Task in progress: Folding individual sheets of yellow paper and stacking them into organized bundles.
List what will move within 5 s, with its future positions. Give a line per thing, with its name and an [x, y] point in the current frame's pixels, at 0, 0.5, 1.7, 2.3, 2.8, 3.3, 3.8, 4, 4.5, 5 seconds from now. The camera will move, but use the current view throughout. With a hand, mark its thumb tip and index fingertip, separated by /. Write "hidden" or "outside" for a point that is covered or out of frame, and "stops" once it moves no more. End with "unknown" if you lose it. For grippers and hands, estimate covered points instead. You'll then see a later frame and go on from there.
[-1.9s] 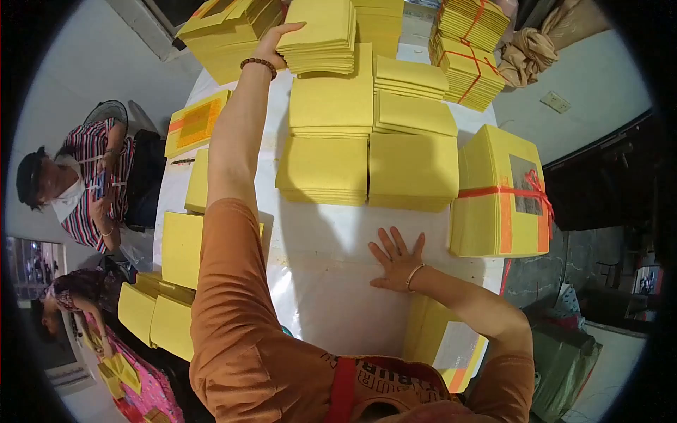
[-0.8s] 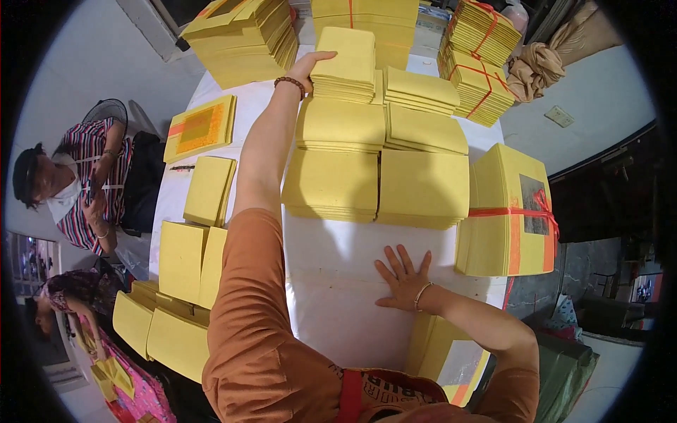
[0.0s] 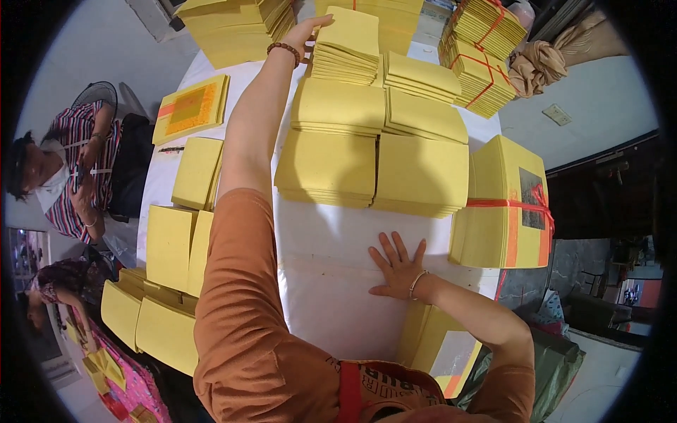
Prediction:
left hand: [333, 18]/[325, 31] [320, 3]/[309, 9] [404, 328]/[402, 305] [379, 315]/[383, 298] [383, 337]/[390, 312] [395, 342]/[388, 311] [411, 332]/[409, 305] [419, 371]/[428, 355] [416, 388]/[429, 376] [423, 382]/[419, 376]

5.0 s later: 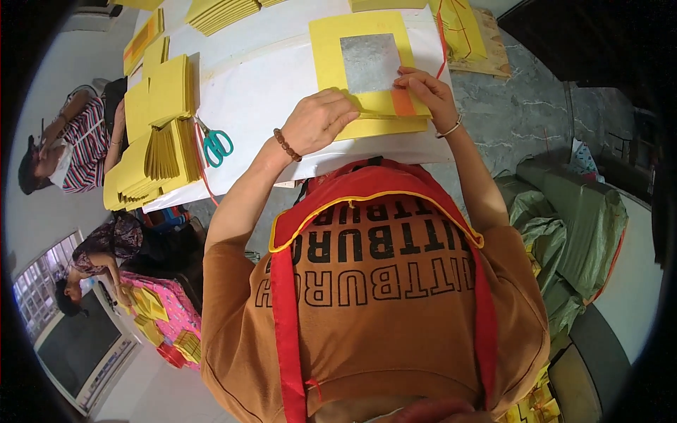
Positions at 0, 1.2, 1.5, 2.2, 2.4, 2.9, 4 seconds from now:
left hand: [354, 116]/[350, 114] [342, 104]/[341, 109] [342, 105]/[343, 108] [362, 139]/[373, 118] [365, 136]/[371, 115] [364, 131]/[369, 112] [359, 113]/[355, 102]
right hand: [412, 82]/[399, 82] [433, 71]/[405, 76] [434, 70]/[404, 76] [433, 69]/[404, 76] [433, 69]/[404, 75] [435, 67]/[405, 72] [400, 100]/[398, 72]

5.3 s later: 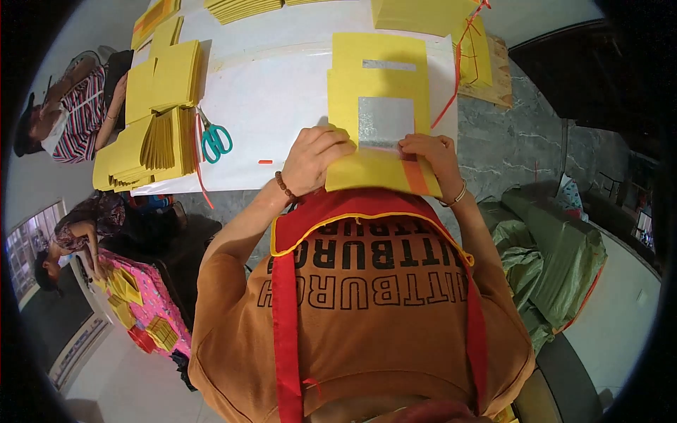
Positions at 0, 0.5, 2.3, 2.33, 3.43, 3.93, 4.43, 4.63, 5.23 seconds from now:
yellow paper packet: [381, 129] [380, 105] [383, 108] [382, 108] [379, 107] [382, 109] [379, 105] [376, 102] [285, 71]
left hand: [342, 159]/[352, 145] [346, 116]/[349, 109] [380, 133]/[390, 98] [375, 129]/[384, 94] [364, 143]/[375, 122] [385, 133]/[392, 111] [381, 132]/[380, 117] [382, 128]/[381, 118] [284, 87]/[288, 72]
right hand: [411, 165]/[411, 154] [416, 122]/[422, 105] [375, 140]/[388, 111] [374, 140]/[386, 112] [401, 147]/[406, 112] [514, 120]/[519, 108] [388, 149]/[401, 109] [395, 148]/[407, 104] [423, 132]/[445, 101]

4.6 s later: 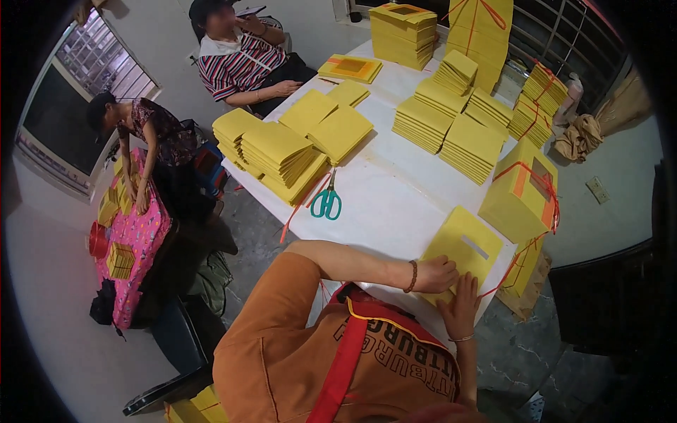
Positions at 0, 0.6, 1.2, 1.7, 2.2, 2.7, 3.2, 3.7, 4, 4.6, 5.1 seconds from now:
stack of yellow sheets with silver squares: [464, 250] [464, 250] [464, 250] [454, 263] [461, 271] stops
yellow paper packet: [453, 264] [412, 203] [407, 212] stops
left hand: [442, 283]/[446, 277] [401, 212]/[412, 204] [401, 229]/[404, 216] [427, 232]/[433, 236] [432, 246]/[437, 241] [433, 310]/[456, 294] [438, 304]/[454, 293] [449, 289]/[457, 288] [437, 309]/[454, 303] stops
right hand: [442, 302]/[468, 277] [466, 301]/[491, 288] [462, 300]/[481, 284] [485, 293]/[487, 281] unknown

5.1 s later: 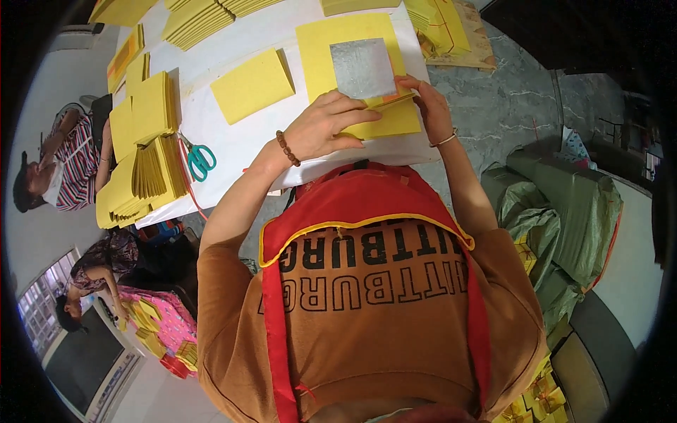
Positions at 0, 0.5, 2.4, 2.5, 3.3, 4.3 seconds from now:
yellow paper packet: [353, 67] [353, 70] [356, 94] [357, 89] [350, 81] [348, 82]
left hand: [362, 144]/[376, 117] [356, 123]/[358, 119] [332, 132]/[335, 115] [332, 128]/[332, 112] [322, 97]/[308, 76] [370, 107]/[371, 73]
right hand: [424, 83]/[400, 83] [423, 82]/[400, 82] [406, 127]/[397, 114] [404, 123]/[397, 110] [395, 94]/[399, 76] [371, 136]/[380, 93]

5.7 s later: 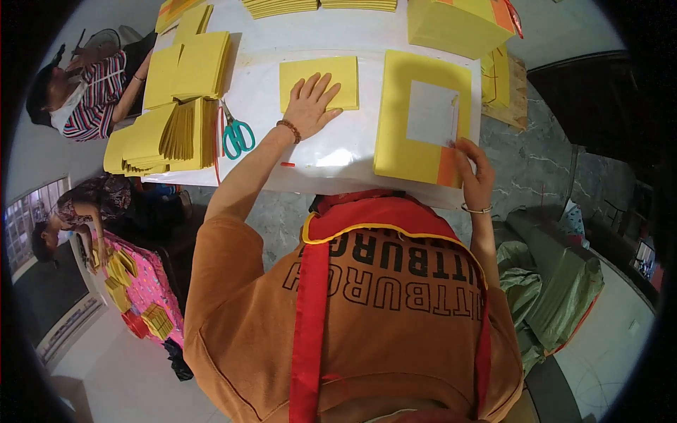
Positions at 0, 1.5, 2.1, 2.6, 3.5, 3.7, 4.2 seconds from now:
yellow paper packet: [424, 118] [421, 107] [421, 112] [422, 143] [419, 130] stops
left hand: [338, 112]/[337, 85] [416, 148]/[412, 151] [393, 153]/[412, 137] [387, 166]/[398, 153] [389, 132]/[383, 111] [389, 127]/[381, 101] [427, 166]/[447, 134]
right hand: [460, 157]/[461, 143] [468, 142]/[450, 140] [444, 158]/[450, 151] [452, 176]/[449, 167] [452, 144]/[458, 127] stops

